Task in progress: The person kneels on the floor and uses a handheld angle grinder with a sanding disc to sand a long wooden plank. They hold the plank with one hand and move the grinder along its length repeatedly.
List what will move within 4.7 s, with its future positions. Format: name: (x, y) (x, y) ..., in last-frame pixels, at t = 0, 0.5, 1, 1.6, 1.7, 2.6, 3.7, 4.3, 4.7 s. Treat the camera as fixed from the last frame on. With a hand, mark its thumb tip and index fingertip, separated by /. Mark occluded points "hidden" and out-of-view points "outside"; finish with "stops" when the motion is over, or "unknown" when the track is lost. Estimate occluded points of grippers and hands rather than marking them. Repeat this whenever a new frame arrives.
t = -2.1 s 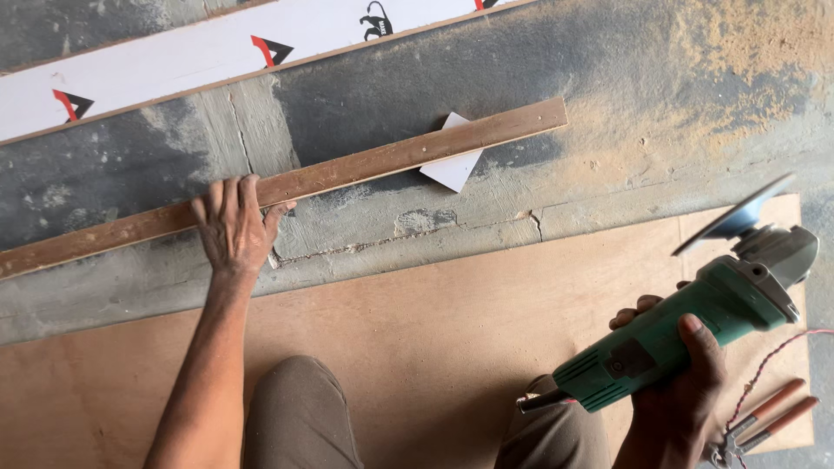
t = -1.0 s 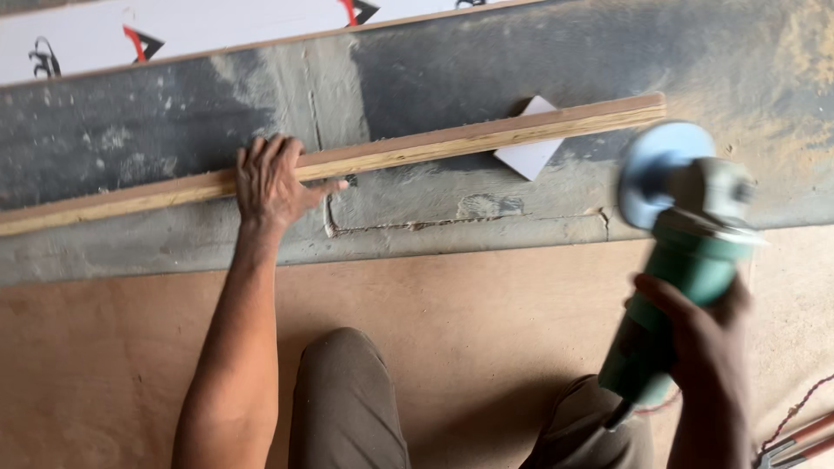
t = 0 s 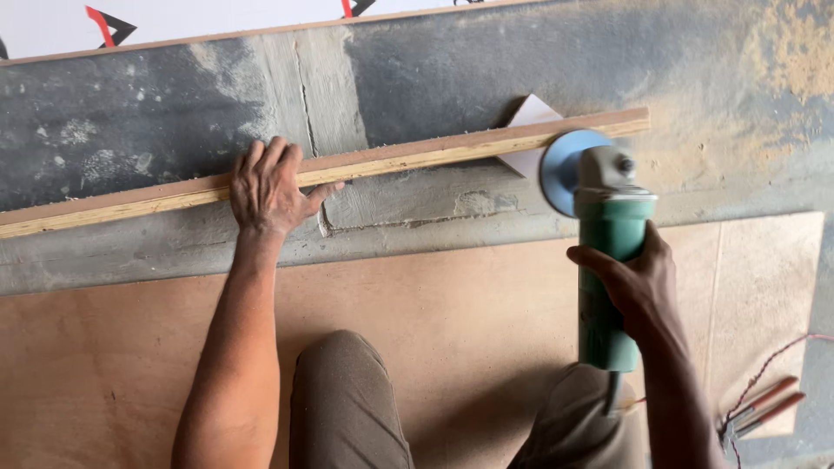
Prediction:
green angle grinder with blue sanding disc: (609, 237) (473, 247) (516, 237) (543, 217) (558, 211) (532, 209) (572, 207) (504, 226) (729, 296)
long narrow wooden plank: (326, 169) (336, 181) (316, 176) (311, 173) (311, 169) (307, 171) (300, 171) (253, 152) (253, 152)
left hand: (345, 190)/(296, 161) (455, 339)/(409, 299) (307, 194)/(256, 175) (300, 189)/(251, 172) (300, 190)/(251, 173) (298, 187)/(251, 170) (294, 187)/(244, 170) (336, 189)/(297, 128) (564, 146)/(547, 83)
right hand: (577, 259)/(609, 233) (455, 281)/(491, 251) (491, 262)/(523, 235) (516, 235)/(546, 212) (530, 229)/(559, 212) (504, 234)/(538, 207) (545, 222)/(573, 198) (474, 247)/(506, 220) (691, 308)/(705, 309)

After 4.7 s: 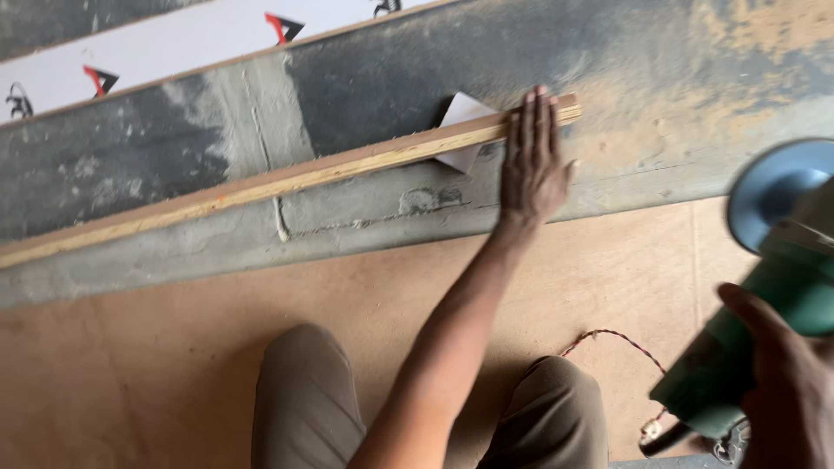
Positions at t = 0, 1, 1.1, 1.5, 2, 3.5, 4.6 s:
green angle grinder with blue sanding disc: (769, 293) (361, 275) (379, 268) (310, 277) (347, 266) (534, 227) (469, 249)
long narrow wooden plank: (289, 181) (289, 211) (289, 213) (274, 219) (282, 217) (280, 222) (287, 219)
left hand: (577, 154)/(550, 96) (196, 249)/(149, 226) (197, 252)/(153, 231) (197, 255)/(153, 239) (201, 254)/(154, 239) (202, 260)/(159, 243) (207, 257)/(164, 242)
right hand: (723, 308)/(745, 311) (333, 305)/(381, 273) (347, 295)/(392, 269) (291, 313)/(336, 273) (318, 298)/(369, 259) (496, 240)/(540, 225) (436, 273)/(483, 242)

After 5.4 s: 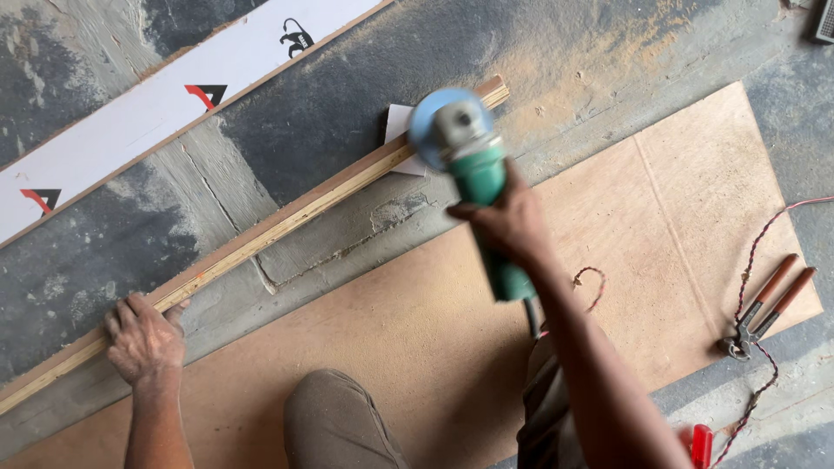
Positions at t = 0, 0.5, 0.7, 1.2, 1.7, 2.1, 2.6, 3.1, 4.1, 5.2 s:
green angle grinder with blue sanding disc: (478, 180) (642, 173) (649, 288) (402, 237) (360, 252) (378, 246) (417, 231) (472, 199) (417, 241) (518, 153)
long narrow wooden plank: (261, 236) (169, 250) (169, 250) (196, 263) (220, 263) (229, 260) (244, 255) (268, 240) (235, 257) (233, 243)
left hand: (187, 304)/(132, 302) (331, 180)/(286, 149) (438, 173)/(394, 129) (214, 280)/(149, 259) (233, 268)/(196, 265) (240, 267)/(201, 264) (240, 273)/(202, 275) (247, 272)/(210, 274) (233, 277)/(192, 276) (218, 269)/(170, 257)
right hand: (449, 212)/(489, 171) (591, 201)/(628, 194) (582, 231)/(628, 213) (383, 276)/(417, 223) (344, 287)/(375, 244) (361, 280)/(391, 241) (394, 262)/(430, 222) (443, 231)/(484, 190) (386, 274)/(421, 223) (479, 177)/(529, 136)

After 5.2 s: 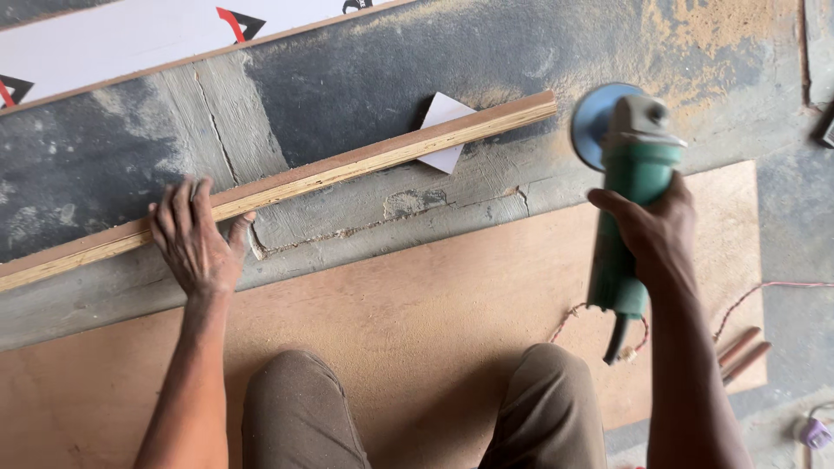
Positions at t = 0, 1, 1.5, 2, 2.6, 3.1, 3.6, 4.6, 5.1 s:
green angle grinder with blue sanding disc: (632, 189) (586, 200) (591, 214) (712, 320) (530, 235) (436, 219) (510, 209) (728, 183) (446, 218)
long narrow wooden plank: (280, 188) (294, 171) (282, 169) (346, 147) (317, 163) (305, 179) (356, 173) (421, 156) (310, 182)
left hand: (259, 211)/(205, 179) (286, 201)/(224, 147) (212, 206)/(180, 165) (454, 118)/(452, 105) (266, 205)/(204, 178) (276, 213)/(226, 191) (282, 218)/(235, 198) (275, 227)/(226, 207) (279, 212)/(232, 189)
right hand: (592, 199)/(639, 178) (558, 210)/(592, 184) (562, 229)/(600, 200) (632, 262)/(674, 245) (495, 257)/(541, 216) (410, 249)/(452, 212) (474, 231)/(520, 205) (673, 190)/(732, 162) (421, 251)/(465, 211)

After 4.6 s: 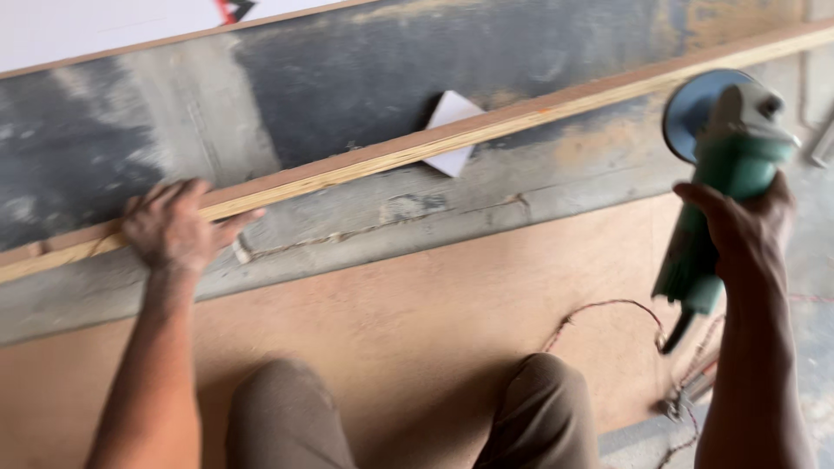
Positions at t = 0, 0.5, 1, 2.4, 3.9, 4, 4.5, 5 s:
green angle grinder with blue sanding disc: (725, 182) (453, 213) (457, 206) (679, 167) (370, 243) (370, 252) (528, 220) (546, 229)
long narrow wooden plank: (417, 147) (304, 171) (310, 172) (432, 145) (446, 134) stops
left hand: (261, 220)/(204, 198) (265, 205)/(211, 179) (269, 210)/(215, 187) (250, 233)/(196, 227) (385, 260)/(384, 269) (390, 258)/(390, 268) (551, 223)/(522, 239) (569, 243)/(530, 243)
right hand: (673, 188)/(727, 162) (427, 247)/(472, 207) (428, 242)/(473, 207) (637, 181)/(691, 153) (364, 273)/(394, 237) (371, 271)/(398, 234) (512, 238)/(544, 216) (523, 254)/(551, 222)

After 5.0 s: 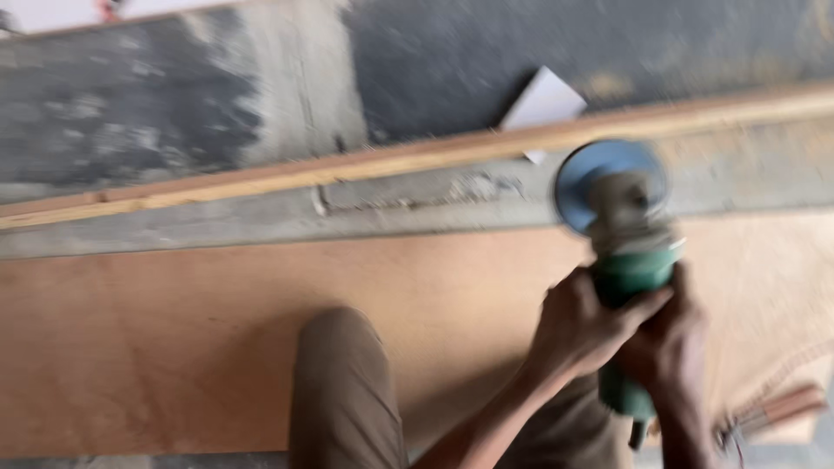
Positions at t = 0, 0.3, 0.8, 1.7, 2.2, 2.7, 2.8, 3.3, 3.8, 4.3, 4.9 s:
green angle grinder with blue sanding disc: (631, 274) (409, 270) (595, 265) (580, 238) (603, 247) (678, 238) (682, 237) (770, 288) (686, 281) (469, 280) (474, 283)
long narrow wooden plank: (417, 156) (417, 156) (417, 156) (417, 156) (417, 156) (417, 156) (417, 156) (417, 156) (374, 159) (310, 201) (310, 201)
left hand: (656, 295)/(609, 285) (443, 282)/(438, 275) (626, 282)/(586, 281) (612, 260)/(580, 252) (631, 266)/(606, 267) (718, 255)/(664, 262) (726, 248)/(678, 258) (469, 197)/(445, 141) (363, 192)/(347, 156) (482, 303)/(460, 300) (496, 297)/(475, 298)
right hand: (600, 295)/(637, 266) (442, 294)/(446, 247) (583, 286)/(615, 257) (577, 266)/(601, 241) (590, 269)/(628, 238) (655, 262)/(691, 247) (663, 263)/(694, 250) (719, 293)/(784, 275) (635, 295)/(687, 271) (457, 308)/(486, 275) (480, 298)/(496, 269)

